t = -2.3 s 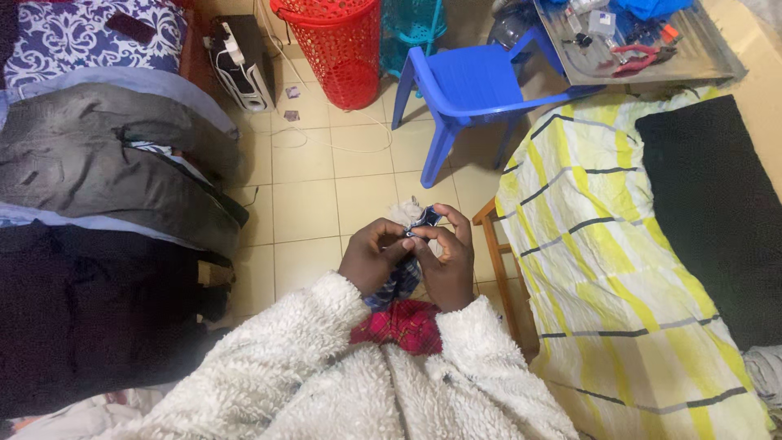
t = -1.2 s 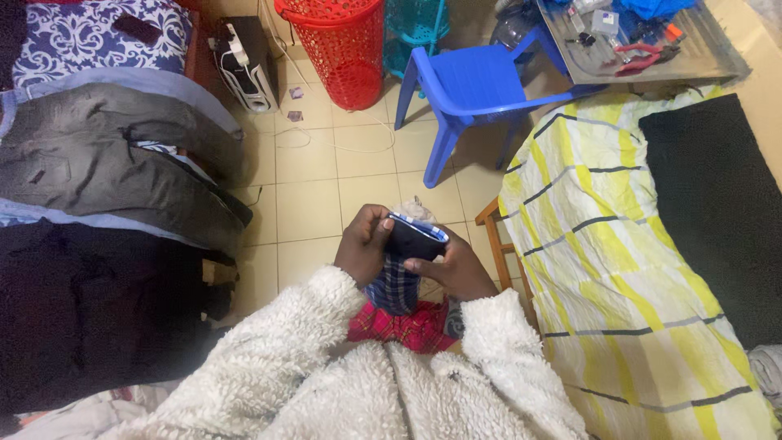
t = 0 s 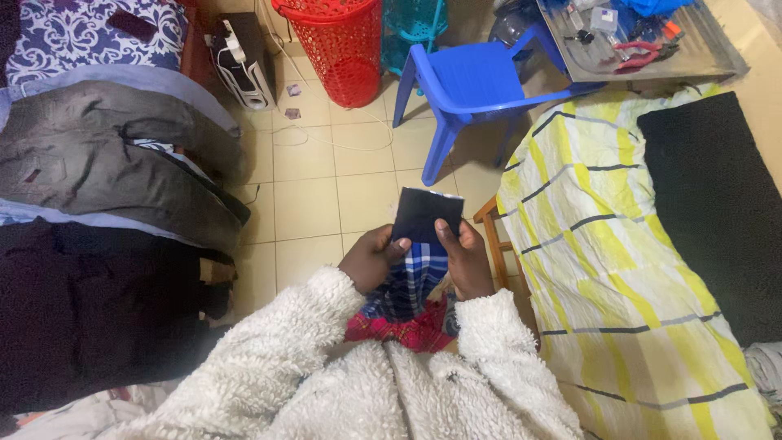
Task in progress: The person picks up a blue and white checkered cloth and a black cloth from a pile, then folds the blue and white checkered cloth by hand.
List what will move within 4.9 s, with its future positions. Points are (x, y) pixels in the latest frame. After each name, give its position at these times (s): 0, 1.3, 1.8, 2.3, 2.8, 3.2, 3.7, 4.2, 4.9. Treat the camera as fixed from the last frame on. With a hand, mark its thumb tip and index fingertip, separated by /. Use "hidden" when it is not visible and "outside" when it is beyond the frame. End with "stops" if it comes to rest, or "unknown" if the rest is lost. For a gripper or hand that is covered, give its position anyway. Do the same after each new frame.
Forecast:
blue and white checkered cloth with dark cuff: (414, 257) (405, 256) (416, 257) (460, 266) (463, 271) (430, 269) (397, 279) (388, 288) (397, 290)
left hand: (410, 240)/(415, 244) (396, 219)/(402, 216) (411, 221)/(415, 217) (451, 241)/(452, 218) (454, 241)/(454, 228) (412, 226)/(415, 226) (376, 236)/(376, 245) (352, 248)/(354, 253) (357, 253)/(359, 259)
right hand: (440, 224)/(432, 213) (410, 256)/(424, 224) (440, 253)/(445, 234) (479, 247)/(482, 233) (487, 243)/(493, 234) (456, 238)/(458, 226) (428, 241)/(428, 231) (439, 255)/(426, 246) (453, 264)/(450, 241)

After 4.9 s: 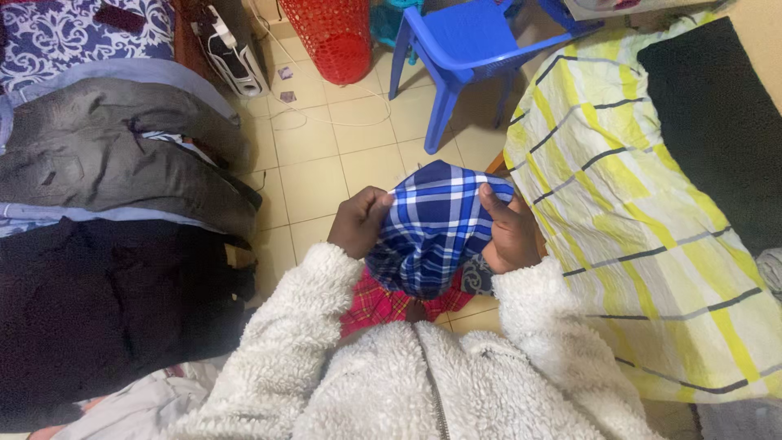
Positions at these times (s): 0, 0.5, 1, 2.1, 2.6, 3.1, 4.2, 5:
blue and white checkered cloth with dark cuff: (434, 226) (433, 229) (427, 242) (443, 219) (431, 228) (409, 226) (359, 240) (386, 262)
left hand: (391, 199)/(392, 207) (374, 214)/(382, 203) (401, 212)/(408, 195) (443, 209)/(447, 202) (430, 205)/(435, 200) (401, 198)/(405, 201) (339, 210)/(344, 213) (389, 278)/(377, 218)
right hand: (487, 190)/(480, 172) (489, 188)/(476, 176) (467, 210)/(445, 204) (477, 191)/(454, 181) (456, 207)/(449, 191) (431, 209)/(424, 193) (370, 255)/(363, 242) (410, 248)/(435, 215)

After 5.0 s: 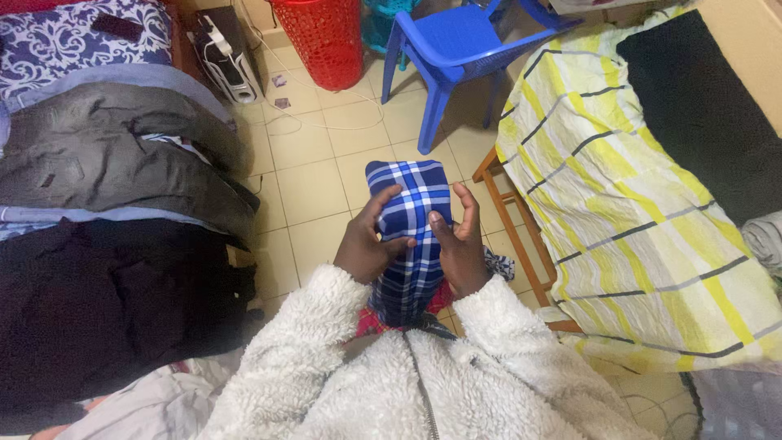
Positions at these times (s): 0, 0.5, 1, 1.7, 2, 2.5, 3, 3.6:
blue and white checkered cloth with dark cuff: (409, 232) (406, 231) (405, 244) (412, 248) (408, 248) (392, 250) (404, 247) (403, 249)
left hand: (414, 246)/(400, 190) (403, 247)/(401, 208) (390, 253)/(392, 198) (407, 215)/(399, 196) (395, 202)/(388, 201) (370, 203)/(367, 208) (394, 238)/(365, 200) (396, 278)/(397, 220)
right hand: (433, 216)/(452, 188) (408, 257)/(436, 193) (413, 262)/(432, 228) (433, 221)/(439, 206) (430, 224)/(431, 203) (396, 249)/(404, 213) (419, 220)/(418, 203) (428, 213)/(420, 202)

